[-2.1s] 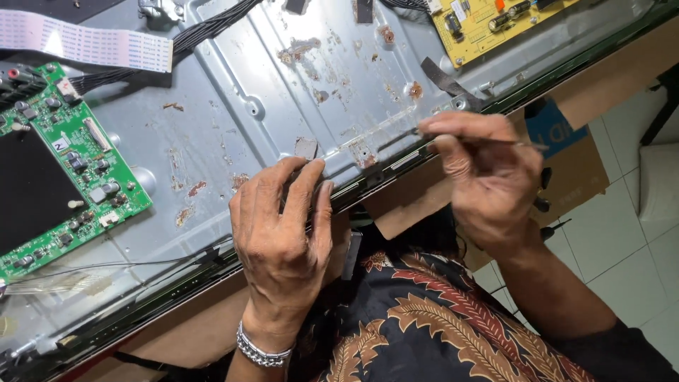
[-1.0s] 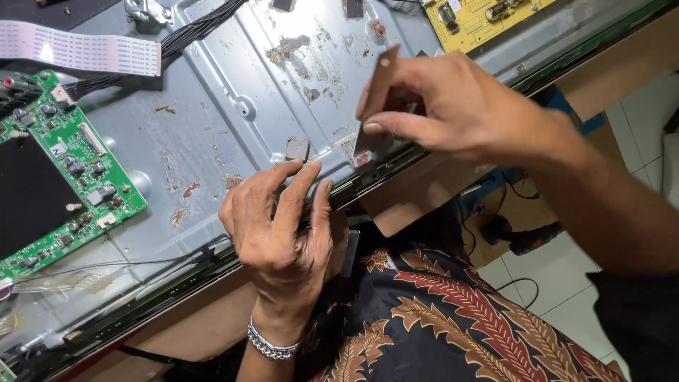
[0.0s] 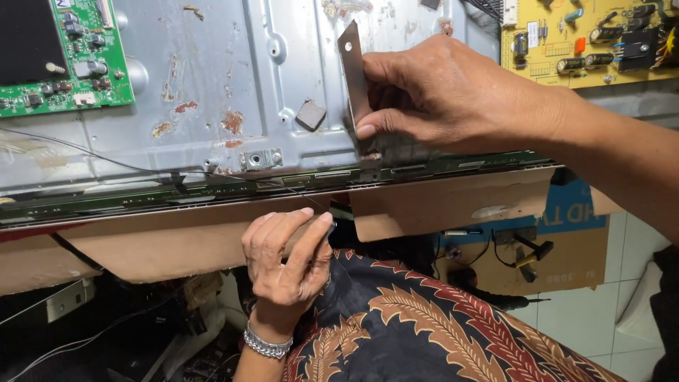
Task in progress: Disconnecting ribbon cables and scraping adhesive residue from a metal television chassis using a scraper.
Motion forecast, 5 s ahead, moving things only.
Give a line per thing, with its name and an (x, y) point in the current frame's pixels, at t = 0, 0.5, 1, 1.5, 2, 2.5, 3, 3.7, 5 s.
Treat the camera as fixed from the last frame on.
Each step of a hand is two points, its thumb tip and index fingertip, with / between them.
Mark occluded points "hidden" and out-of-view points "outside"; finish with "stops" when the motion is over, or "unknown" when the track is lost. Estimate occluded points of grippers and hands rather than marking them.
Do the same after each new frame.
flat metal scraper blade: (354, 85) (355, 88) (377, 83) (449, 198) (417, 206) (419, 199) (416, 194) (408, 199) (404, 206)
left hand: (326, 242)/(325, 218) (244, 237)/(247, 224) (245, 221)/(249, 210) (358, 165)/(341, 143) (355, 148)/(340, 143) (350, 145)/(337, 147) (348, 147)/(333, 151) stops
right hand: (357, 134)/(371, 122) (355, 130)/(365, 118) (372, 123)/(381, 115) (407, 180)/(420, 171) (386, 175)/(395, 171) (389, 171)/(394, 168) (391, 170)/(395, 168) (383, 170)/(389, 166) (390, 177)/(397, 174)

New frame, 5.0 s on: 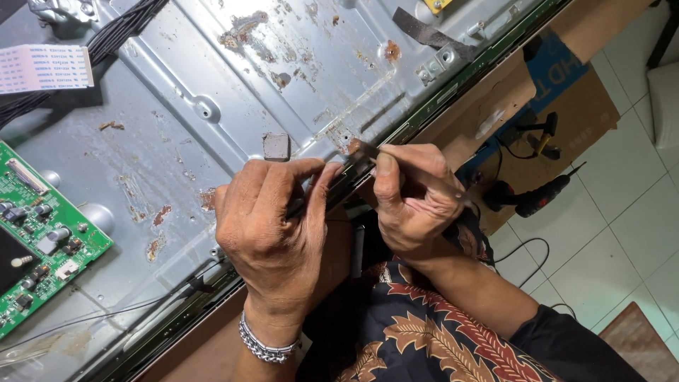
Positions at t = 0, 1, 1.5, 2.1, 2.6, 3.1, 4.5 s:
flat metal scraper blade: (414, 174) (407, 187) (413, 185) (411, 180) (414, 178) (416, 176) (402, 188)
left hand: (331, 158)/(320, 170) (336, 162)/(324, 174) stops
right hand: (384, 157)/(388, 150) (383, 171)/(390, 163) (384, 171)/(388, 163) (382, 167)/(385, 160) (385, 166)/(386, 161) (383, 161)/(384, 154) (380, 173)/(386, 168)

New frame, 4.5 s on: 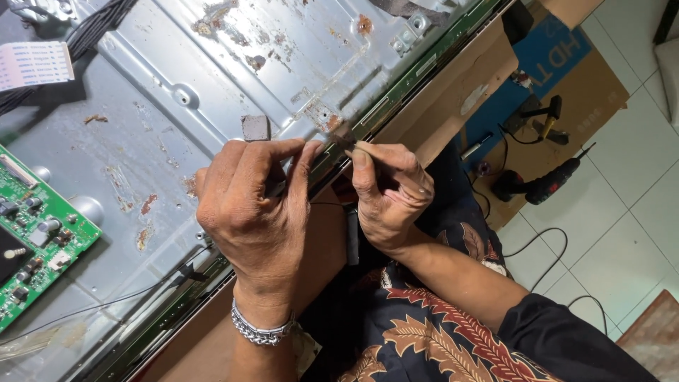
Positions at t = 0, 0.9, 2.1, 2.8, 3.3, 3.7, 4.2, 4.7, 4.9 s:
flat metal scraper blade: (384, 162) (393, 148) (318, 54) (281, 57) (282, 52) (276, 63) (267, 66) (279, 54) (279, 58)
left hand: (314, 138)/(298, 154) (313, 136)/(299, 152) (251, 100)/(231, 107) (271, 133)/(255, 148) (267, 132)/(255, 148) (267, 130)/(253, 148) (266, 130)/(252, 148) (270, 132)/(255, 148) (273, 131)/(258, 147)
right hand: (360, 150)/(366, 144) (359, 134)/(364, 128) (339, 81)/(329, 76) (297, 75)/(304, 73) (294, 80)/(298, 78) (295, 82)/(301, 78) (288, 84)/(294, 85) (296, 84)/(303, 78) (300, 76)/(304, 77)

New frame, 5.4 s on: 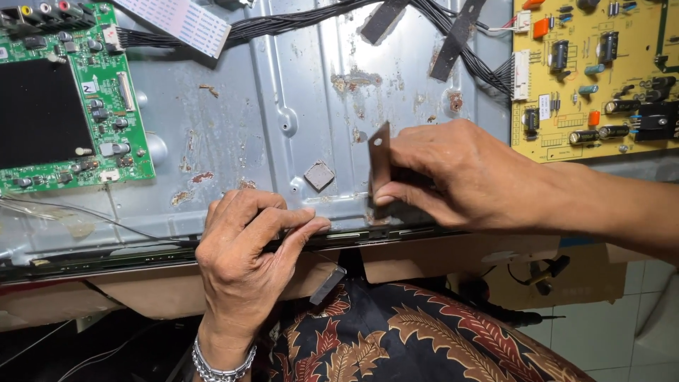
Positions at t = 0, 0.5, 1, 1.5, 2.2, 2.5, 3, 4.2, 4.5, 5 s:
flat metal scraper blade: (380, 168) (390, 170) (389, 175) (385, 177) (374, 167) (389, 168) (369, 168) (363, 174) (371, 174) (358, 177)
right hand: (377, 202)/(385, 195) (380, 202)/(389, 197) (381, 208)/(387, 202) (376, 208)/(378, 203) (366, 194)/(369, 190) (374, 198)/(373, 196) (369, 196)/(371, 195) (374, 204)/(379, 200) (371, 208)/(381, 202) (364, 207)/(379, 202)

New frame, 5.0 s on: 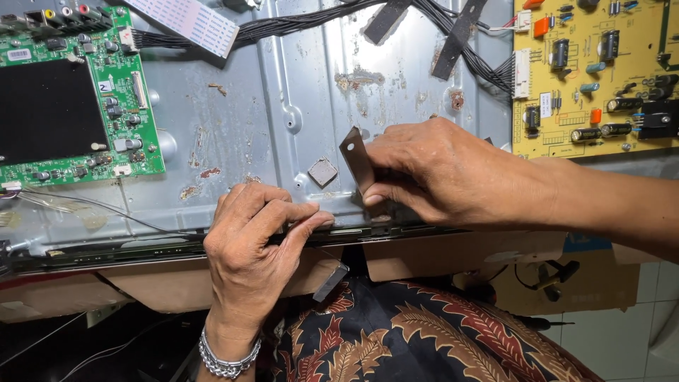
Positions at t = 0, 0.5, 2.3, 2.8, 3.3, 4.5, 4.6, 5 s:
thin metal tweezers with white tip: hidden hidden hidden (594, 224) (454, 129) (447, 84) (427, 65) (408, 38)
left hand: (330, 209)/(310, 214) (330, 208)/(311, 213) (350, 228)/(334, 212) (332, 238)/(314, 208) (281, 223)/(270, 193) (312, 158)/(304, 124) (301, 112)/(307, 83) (262, 179)/(263, 156)

